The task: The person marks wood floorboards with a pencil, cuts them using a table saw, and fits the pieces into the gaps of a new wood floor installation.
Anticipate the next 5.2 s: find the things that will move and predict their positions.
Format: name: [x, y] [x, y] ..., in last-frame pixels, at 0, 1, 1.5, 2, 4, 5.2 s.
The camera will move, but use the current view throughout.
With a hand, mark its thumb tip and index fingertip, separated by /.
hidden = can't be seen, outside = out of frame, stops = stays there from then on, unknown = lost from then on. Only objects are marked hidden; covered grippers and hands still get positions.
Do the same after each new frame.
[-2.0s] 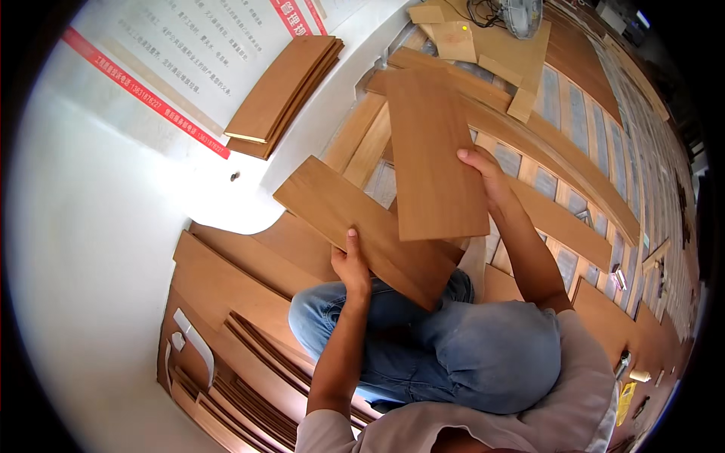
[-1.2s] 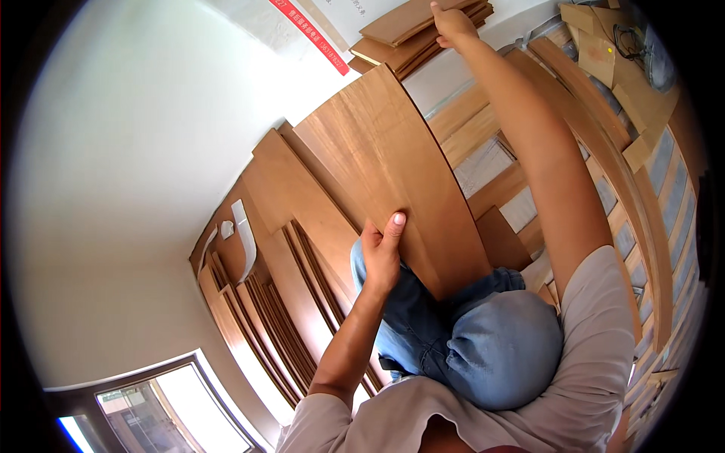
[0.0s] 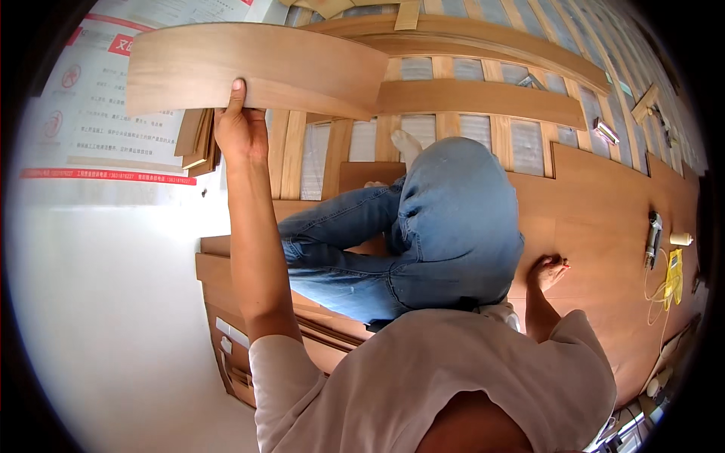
long brown floorboard: [258, 68] [455, 46] [485, 91] [522, 34] hidden hidden
red pencil: [552, 260] hidden hidden [556, 289] hidden hidden
left hand: [240, 81]/[231, 72] [462, 35]/[449, 27] [487, 66]/[476, 72] [532, 12]/[519, 23] unknown
right hand: [552, 260]/[561, 256] [567, 262]/[575, 256] [575, 270]/[584, 266] [543, 278]/[556, 278] unknown

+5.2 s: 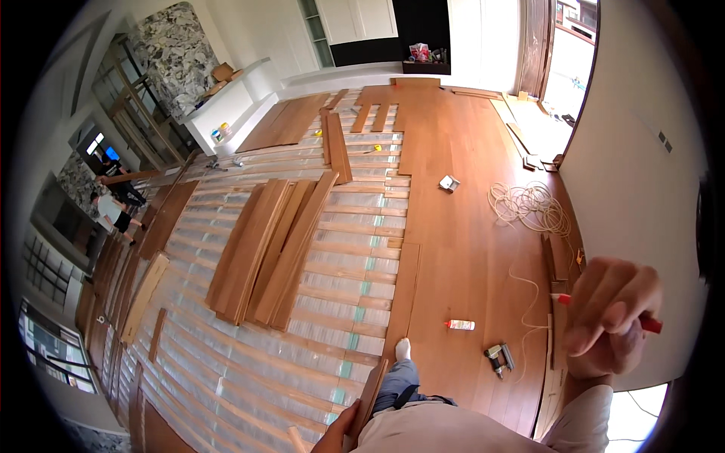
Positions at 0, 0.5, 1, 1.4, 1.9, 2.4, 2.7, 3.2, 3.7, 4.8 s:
long brown floorboard: [368, 399] [364, 298] [408, 231] [424, 166] [449, 131] [471, 111] [469, 96] [493, 82] [517, 82] [574, 76]
red pencil: [612, 314] [546, 51] [496, 128] [508, 146] [518, 162] [539, 134] [522, 134] [533, 117] [555, 114] [584, 84]
left hand: [358, 399]/[365, 409] [361, 283]/[368, 299] [403, 231]/[415, 244] [419, 159]/[425, 169] [445, 126]/[451, 135] [466, 105]/[470, 114] [467, 91]/[471, 98] [491, 80]/[491, 82] [517, 80]/[517, 84] [576, 79]/[572, 79]
right hand: [631, 339]/[624, 360] [525, 61]/[527, 64] [495, 128]/[494, 130] [528, 219]/[528, 218] [520, 162]/[518, 161] [541, 133]/[539, 132] [519, 134]/[517, 134] [535, 117]/[533, 117] [556, 114]/[554, 114] [582, 81]/[580, 83]

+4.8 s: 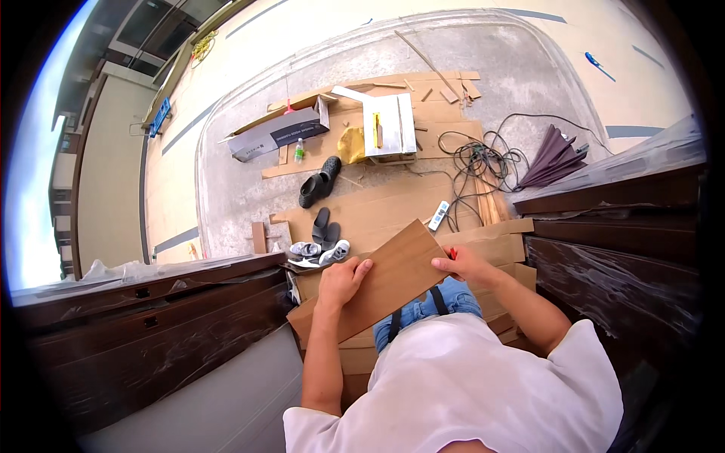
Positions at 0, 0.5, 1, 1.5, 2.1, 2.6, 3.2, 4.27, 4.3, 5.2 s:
long brown floorboard: [372, 283] [329, 181] [329, 120] [344, 84] [311, 102] [338, 121] [337, 128] [359, 111] stops
red pencil: [452, 254] [412, 181] [378, 151] [429, 217] [406, 193] [385, 152] [388, 124] [404, 87] [404, 87] [391, 98]
left hand: [369, 261]/[356, 271] [341, 224]/[347, 224] [301, 125]/[308, 126] [312, 99]/[322, 103] [306, 106]/[309, 107] [337, 124]/[338, 122] [337, 131]/[337, 128] [361, 116]/[361, 113] stops
right hand: [434, 261]/[435, 268] [396, 178]/[396, 191] [369, 144]/[363, 154] [422, 216]/[416, 220] [404, 192]/[407, 194] [386, 151]/[386, 148] [391, 125]/[384, 121] [403, 89]/[404, 88] [402, 91]/[403, 91] [387, 98]/[387, 95]

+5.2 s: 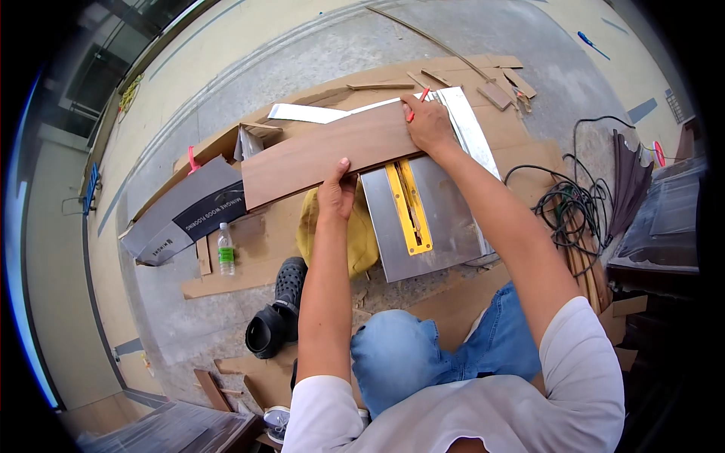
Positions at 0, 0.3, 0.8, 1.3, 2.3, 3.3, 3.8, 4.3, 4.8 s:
long brown floorboard: [334, 153] [338, 155] [339, 156] [340, 162] [340, 167] [344, 187] [346, 194] [348, 201] [349, 206]
red pencil: [417, 105] [420, 111] [421, 113] [422, 119] [422, 121] [429, 140] [431, 148] [432, 153] [433, 158]
left hand: [345, 162]/[339, 157] [347, 165]/[341, 161] [348, 168]/[340, 163] [349, 174]/[342, 168] [348, 177]/[341, 171] [353, 198]/[346, 191] [355, 208]/[349, 200] [357, 215]/[348, 206] [359, 220]/[349, 209]
right hand: [407, 107]/[405, 99] [412, 112]/[409, 104] [415, 115]/[410, 108] [416, 121]/[411, 113] [417, 123]/[410, 116] [424, 142]/[419, 135] [427, 151]/[422, 144] [432, 159]/[423, 150] [432, 162]/[423, 153]

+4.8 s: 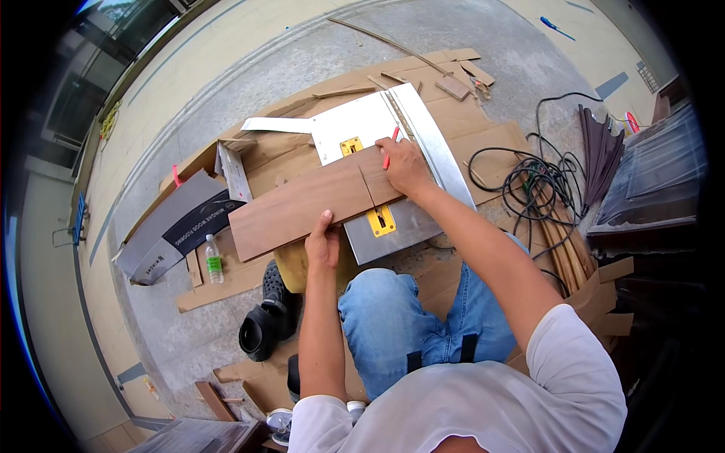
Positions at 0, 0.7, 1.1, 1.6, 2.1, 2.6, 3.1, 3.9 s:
long brown floorboard: [318, 200] [318, 204] [318, 204] [312, 194] [333, 93] [376, 102] [387, 116] [391, 120]
red pencil: [390, 148] [391, 151] [390, 151] [385, 137] [408, 33] hidden hidden hidden
right hand: [388, 153]/[380, 145] [386, 154]/[382, 149] [386, 155]/[382, 150] [385, 146]/[384, 143] [364, 35]/[351, 34] [425, 77]/[426, 78] [438, 99]/[439, 103] [443, 106]/[442, 102]

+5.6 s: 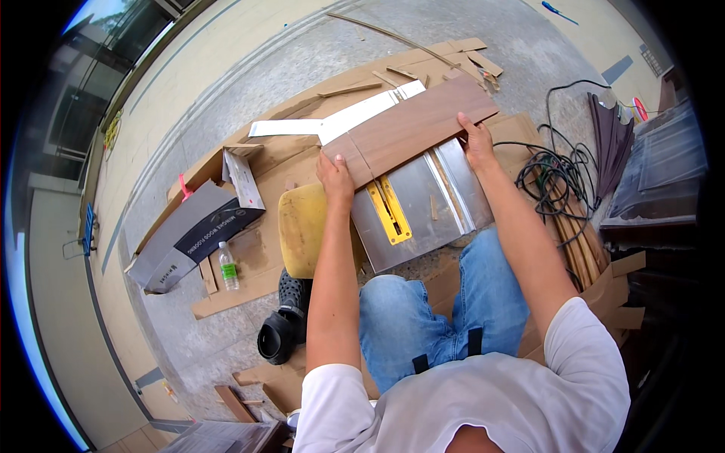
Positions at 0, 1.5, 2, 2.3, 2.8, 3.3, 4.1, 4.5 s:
long brown floorboard: [410, 130] [440, 113] [320, 116] [293, 142] [440, 93] [422, 108] [422, 114] hidden
red pencil: hidden hidden [385, 5] [323, 46] hidden hidden hidden hidden
small floorboard offcut: hidden [284, 186] [277, 184] [272, 183] [265, 181] stops
right hand: [461, 114]/[460, 112] [483, 107]/[480, 106] [337, 9]/[326, 12] [281, 73]/[285, 65] [475, 81]/[476, 80] [449, 101]/[451, 98] [450, 108]/[453, 103] unknown

